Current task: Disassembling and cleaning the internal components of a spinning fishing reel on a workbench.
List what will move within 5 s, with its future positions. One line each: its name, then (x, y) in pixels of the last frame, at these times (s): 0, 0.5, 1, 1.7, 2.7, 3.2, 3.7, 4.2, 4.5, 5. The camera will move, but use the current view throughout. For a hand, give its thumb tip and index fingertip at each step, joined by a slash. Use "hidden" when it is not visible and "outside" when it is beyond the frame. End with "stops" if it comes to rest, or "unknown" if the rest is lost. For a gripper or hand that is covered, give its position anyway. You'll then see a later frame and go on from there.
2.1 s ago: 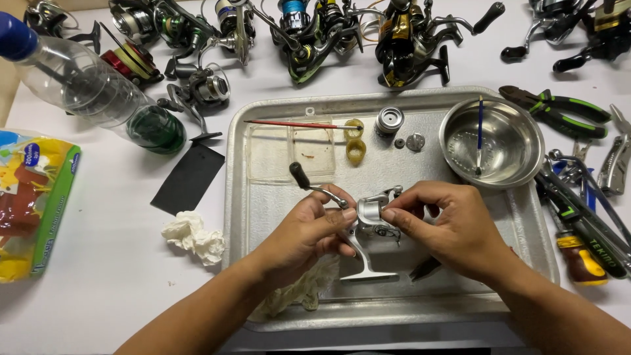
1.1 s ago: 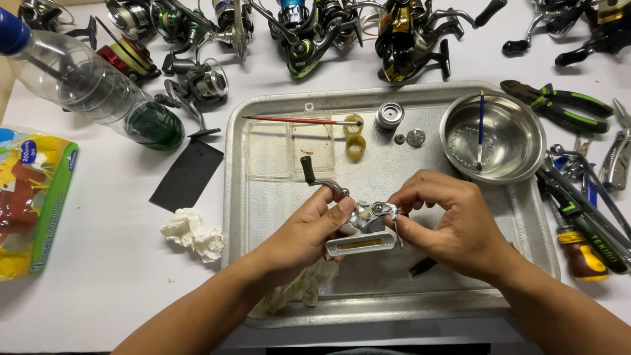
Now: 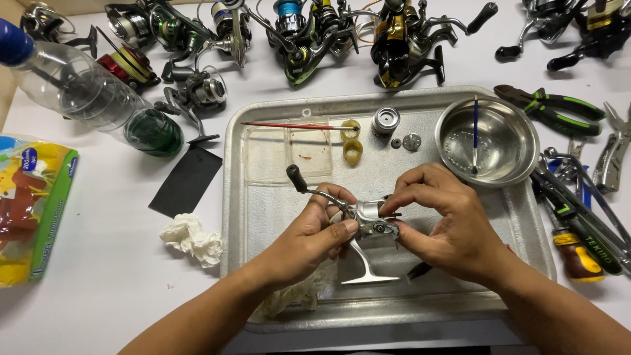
silver spinning reel body with crank handle: (346, 219) (346, 219) (345, 222) (347, 225) (336, 216) (319, 206) (322, 209) (342, 220) stops
silver reel rotor with bail wire: (371, 218) (370, 220) (369, 224) (370, 227) (360, 214) (341, 204) (344, 205) (369, 221) (370, 222) (381, 218)
small metal rotor nut: hidden (382, 218) (380, 221) (383, 226) (399, 216) (393, 218) (387, 221) stops
left hand: (355, 223)/(355, 207) (354, 232)/(364, 205) (353, 239)/(363, 208) (353, 239)/(365, 210) (340, 230)/(354, 201) (326, 218)/(334, 186) (332, 218)/(338, 190) (347, 235)/(362, 201) (352, 235)/(361, 205) (349, 232)/(356, 201)
right hand: (392, 222)/(383, 212) (386, 227)/(386, 208) (389, 233)/(389, 213) (387, 230)/(390, 220) (404, 222)/(407, 209) (394, 221)/(405, 206) (402, 212)/(397, 198) (370, 258)/(374, 193) (370, 254)/(375, 200) (377, 251)/(385, 199)

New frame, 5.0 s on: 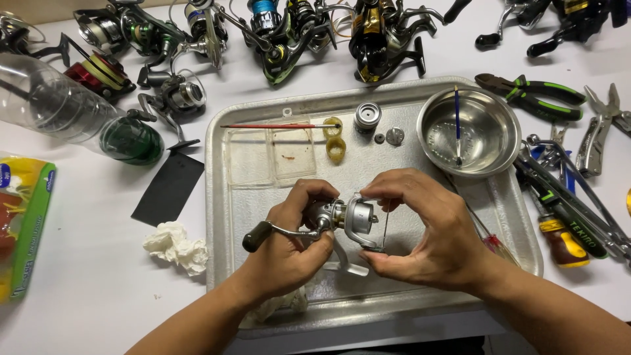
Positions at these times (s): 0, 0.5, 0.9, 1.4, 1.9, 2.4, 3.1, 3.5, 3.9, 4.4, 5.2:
silver spinning reel body with crank handle: (321, 216) (316, 210) (313, 202) (312, 195) (313, 196) (308, 192) (315, 197) (324, 201) (320, 195) (321, 194) (380, 179)
silver reel rotor with bail wire: (361, 217) (380, 204) (385, 196) (385, 194) (399, 229) (396, 215) (384, 186) stops
left hand: (330, 232)/(336, 201) (324, 227)/(327, 193) (313, 217)/(319, 185) (303, 200)/(310, 180) (301, 200)/(313, 184) (295, 192)/(312, 189) (301, 194)/(316, 187) (324, 214)/(331, 183) (320, 208)/(325, 180) (327, 211)/(318, 187) (334, 225)/(322, 212)
right hand: (359, 250)/(364, 197) (382, 237)/(382, 180) (397, 232)/(400, 174) (402, 231)/(391, 170) (399, 274)/(384, 203) (396, 259)/(396, 186) (367, 212)/(373, 147) (368, 209)/(380, 150) (382, 194)/(381, 141) (384, 224)/(373, 235) (451, 198)/(436, 206)

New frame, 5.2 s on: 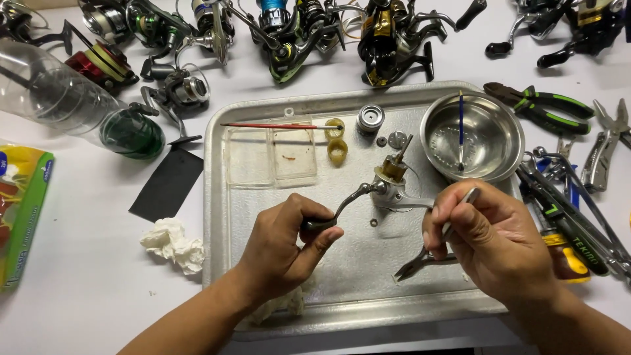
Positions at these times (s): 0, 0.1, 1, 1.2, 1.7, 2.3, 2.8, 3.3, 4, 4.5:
silver spinning reel body with crank handle: (386, 188) (386, 188) (380, 189) (379, 190) (362, 205) (381, 191) (384, 196) (364, 210) (399, 196) (367, 232)
left hand: (337, 232)/(325, 217) (337, 233)/(326, 221) (344, 241)/(335, 221) (346, 245)/(338, 234) (336, 242)/(322, 232) (328, 213)/(315, 212) (341, 252)/(330, 249) (356, 258)/(339, 252) (370, 261)/(356, 252) (342, 240)/(323, 259)
right hand: (459, 212)/(442, 219) (459, 213)/(442, 220) (439, 222)/(425, 227) (434, 227)/(420, 234) (396, 255)/(395, 271) (462, 217)/(446, 226) (482, 211)/(461, 224) (411, 230)/(404, 249) (497, 182)/(485, 218) (424, 235)/(425, 264)

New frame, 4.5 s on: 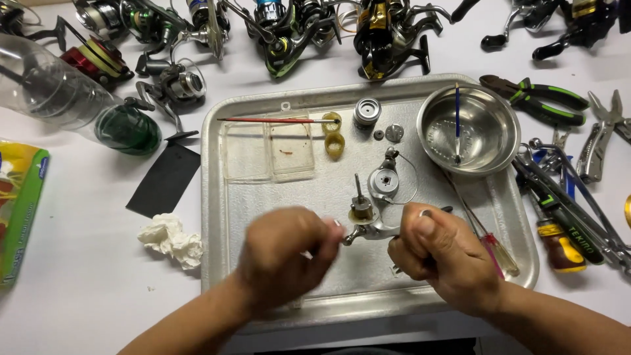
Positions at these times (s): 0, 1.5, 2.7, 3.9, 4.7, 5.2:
silver spinning reel body with crank handle: (365, 222) (396, 198) (374, 214) (389, 200) (367, 211) (357, 215)
left hand: (339, 230)/(321, 250) (358, 226)/(356, 196) (342, 213)/(335, 197) (359, 249)/(347, 221) (346, 228)/(346, 220) (343, 215)/(342, 210)
right hand: (421, 224)/(422, 254) (469, 211)/(461, 244) (440, 209)/(443, 241) (486, 199)/(476, 237) (459, 174)/(453, 217) (447, 186)/(435, 226)

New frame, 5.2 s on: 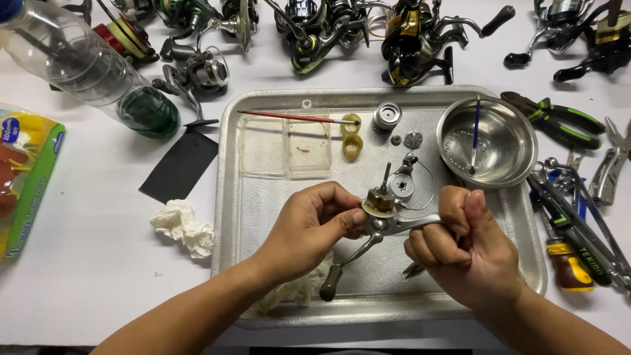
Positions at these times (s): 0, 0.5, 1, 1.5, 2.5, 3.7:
silver spinning reel body with crank handle: (380, 217) (378, 219) (381, 220) (378, 217) (399, 204) (421, 193)
left hand: (364, 216)/(362, 211) (365, 221)/(360, 217) (367, 218)/(364, 215) (367, 218)/(362, 217) (385, 262)/(381, 239) (381, 262)/(357, 248)
right hand: (478, 195)/(460, 235) (478, 196)/(460, 235) (486, 200)/(464, 239) (474, 236)/(449, 260) (458, 224)/(442, 254) (542, 197)/(511, 236)

